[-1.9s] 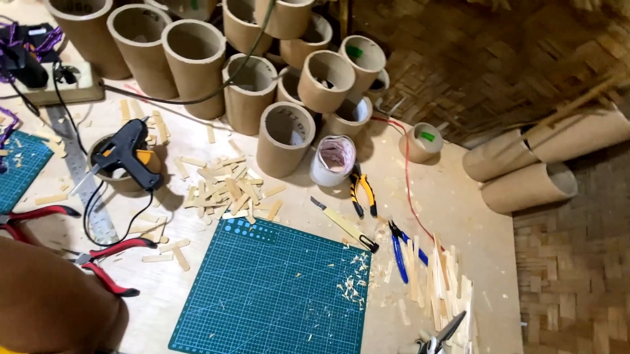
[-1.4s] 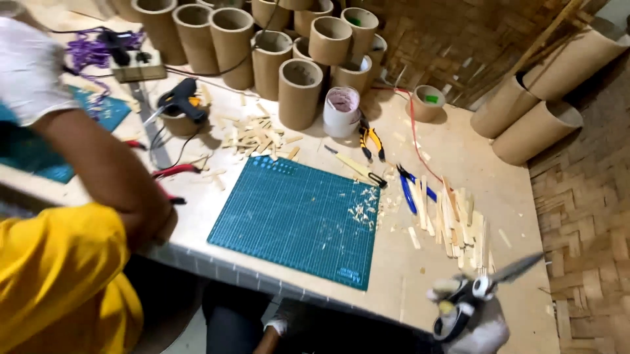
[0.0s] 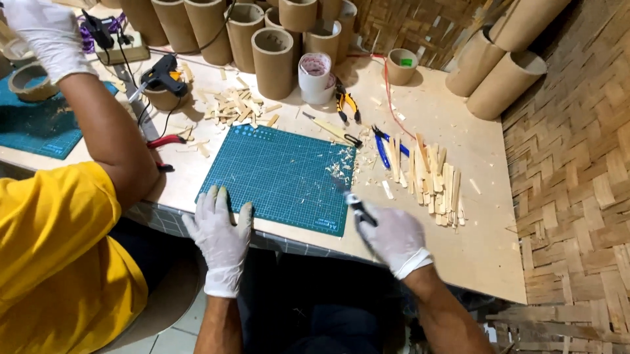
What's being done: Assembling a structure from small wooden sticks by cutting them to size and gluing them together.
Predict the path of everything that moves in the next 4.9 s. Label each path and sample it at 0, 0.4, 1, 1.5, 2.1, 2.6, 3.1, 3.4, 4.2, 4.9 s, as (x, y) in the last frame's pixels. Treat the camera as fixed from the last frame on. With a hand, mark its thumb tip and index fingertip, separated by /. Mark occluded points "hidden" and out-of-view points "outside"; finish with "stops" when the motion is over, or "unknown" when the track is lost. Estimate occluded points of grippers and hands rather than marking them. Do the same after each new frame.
black and white scissors: (352, 201) (314, 205) (319, 226) (340, 186) (381, 111) (408, 108) (409, 110) (409, 110) (380, 113) (375, 135)
short wooden stick piece: hidden hidden hidden hidden hidden hidden hidden (241, 92) (257, 112) (305, 108)
left hand: (250, 206)/(223, 187) (250, 206)/(224, 187) (287, 193)/(268, 165) (298, 255)/(299, 236) (215, 151)/(201, 155) (219, 137)/(221, 140) (241, 114)/(239, 110) (244, 97)/(243, 101) (264, 122)/(263, 110) (308, 115)/(310, 107)
right hand: (355, 226)/(357, 209) (321, 229)/(321, 208) (332, 246)/(326, 224) (344, 197)/(346, 212) (380, 134)/(389, 117) (407, 128)/(418, 115) (408, 129)/(419, 116) (406, 132)/(416, 117) (370, 138)/(368, 126) (375, 138)/(365, 142)

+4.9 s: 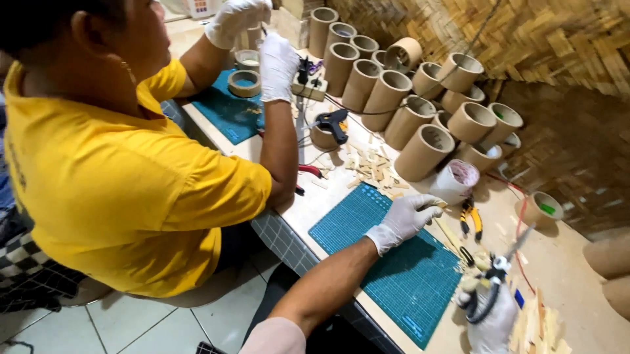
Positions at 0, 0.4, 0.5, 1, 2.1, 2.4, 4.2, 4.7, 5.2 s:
black and white scissors: (500, 265) (500, 256) (495, 245) (489, 210) (501, 227) (498, 248) hidden (487, 244) (482, 240)
short wooden stick piece: (439, 205) (431, 191) (434, 195) (448, 219) (435, 203) (397, 170) hidden hidden (457, 248)
left hand: (440, 212)/(444, 206) (434, 201)/(433, 190) (434, 204)/(434, 193) (444, 224)/(443, 211) (435, 208)/(436, 203) (399, 175)/(401, 172) (450, 255)/(455, 251) (415, 221)/(447, 207) (446, 248)/(452, 246)
right hand: (498, 269)/(484, 266) (472, 263)/(484, 265) (493, 243)/(493, 245) (457, 220)/(477, 210) (470, 232)/(484, 224) (469, 257)/(480, 249) unknown

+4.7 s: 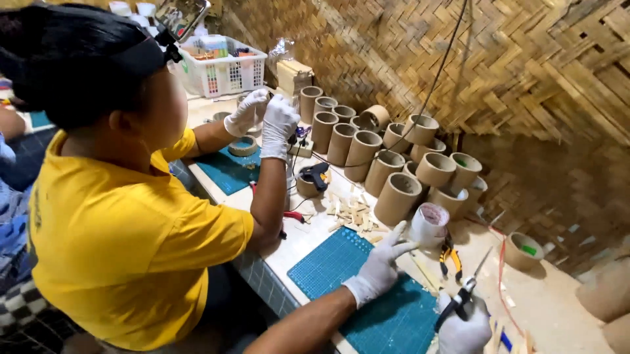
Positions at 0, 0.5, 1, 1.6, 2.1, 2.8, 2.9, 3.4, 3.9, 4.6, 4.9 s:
black and white scissors: (468, 287) (456, 280) (446, 285) (463, 287) (458, 285) (461, 290) (458, 291) (461, 292) (454, 278) (517, 227) (507, 222)
short wooden stick piece: hidden (435, 291) (412, 264) (411, 261) (402, 246) (394, 243) (402, 248) (385, 226) (388, 207) (444, 217) (457, 232)
left hand: (393, 265)/(419, 248) (425, 291)/(430, 289) (408, 271)/(411, 269) (405, 268)/(408, 264) (399, 252)/(402, 249) (390, 247)/(394, 245) (394, 248)/(400, 244) (382, 233)/(385, 231) (386, 214)/(387, 209) (447, 222)/(442, 214) (451, 240)/(454, 230)
right hand: (443, 293)/(460, 289) (434, 290)/(456, 276) (428, 296)/(444, 289) (433, 294)/(452, 286) (432, 293)/(448, 288) (433, 298)/(448, 297) (431, 298)/(447, 296) (435, 297)/(450, 295) (432, 286)/(447, 282) (475, 232)/(506, 221) (470, 231)/(488, 215)

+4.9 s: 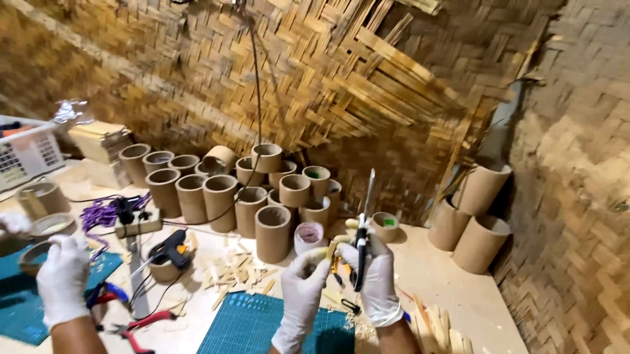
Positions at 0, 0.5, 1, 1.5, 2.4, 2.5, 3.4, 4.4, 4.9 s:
black and white scissors: (362, 224) (366, 226) (366, 230) (370, 228) (346, 242) (348, 241) (390, 305) hidden hidden
short wooden stick piece: (332, 250) (342, 257) (336, 255) (344, 260) (327, 256) (327, 255) hidden hidden hidden
left hand: (330, 260)/(329, 249) (344, 270)/(342, 257) (336, 265)/(334, 255) (343, 271)/(342, 260) (323, 255)/(320, 246) (327, 256)/(322, 247) (352, 281)/(353, 281) (388, 312)/(383, 302) (382, 301)/(387, 290)
right hand: (340, 246)/(347, 224) (345, 247)/(352, 224) (344, 251)/(352, 225) (349, 250)/(355, 224) (327, 263)/(340, 238) (332, 264)/(343, 238) (391, 313)/(371, 312) unknown

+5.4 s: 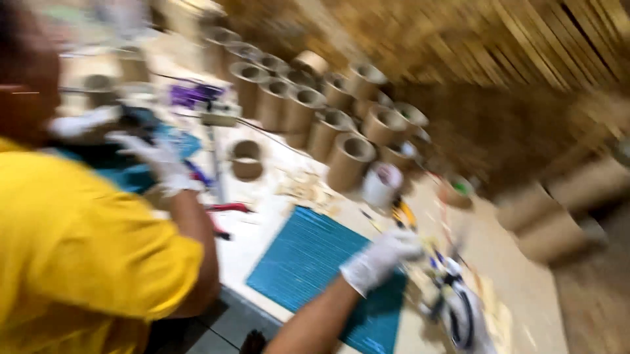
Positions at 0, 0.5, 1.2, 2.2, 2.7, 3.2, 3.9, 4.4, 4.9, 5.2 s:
black and white scissors: (451, 270) (431, 286) (465, 274) (448, 270) (434, 282) (432, 282) (466, 272) (476, 275) (454, 274) (434, 279)
short wooden stick piece: hidden (399, 234) (432, 285) (410, 240) (399, 221) (412, 237) (439, 282) (442, 276) (422, 245) (422, 246)
left hand: (422, 253)/(423, 245) (400, 232)/(403, 224) (442, 280)/(432, 270) (410, 240)/(403, 239) (409, 229)/(408, 219) (418, 242)/(410, 240) (441, 281)/(438, 272) (444, 276)/(440, 282) (426, 245)/(425, 255) (426, 246)/(425, 252)
right hand: (407, 343)/(400, 336) (418, 308)/(417, 308) (436, 290)/(447, 271) (429, 284)/(429, 280) (422, 302)/(418, 295) (415, 301)/(417, 300) (441, 286)/(443, 278) (439, 280)/(457, 268) (436, 288)/(433, 292) (422, 297)/(418, 295)

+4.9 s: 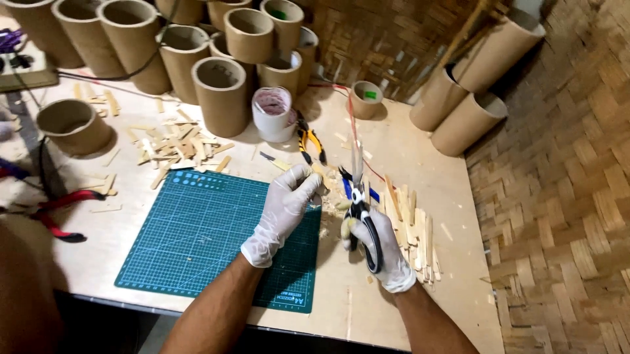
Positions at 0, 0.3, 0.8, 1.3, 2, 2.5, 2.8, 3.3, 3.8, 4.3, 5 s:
black and white scissors: (357, 198) (340, 209) stops
right hand: (341, 219)/(340, 223) (329, 232)/(328, 230) (327, 239)/(329, 234) (325, 244)/(325, 220) (322, 242)/(332, 216) (325, 241)/(329, 222) (327, 237)/(333, 219) (321, 238)/(333, 221) (317, 239)/(332, 215) (318, 233)/(330, 216) (332, 249)/(328, 226)

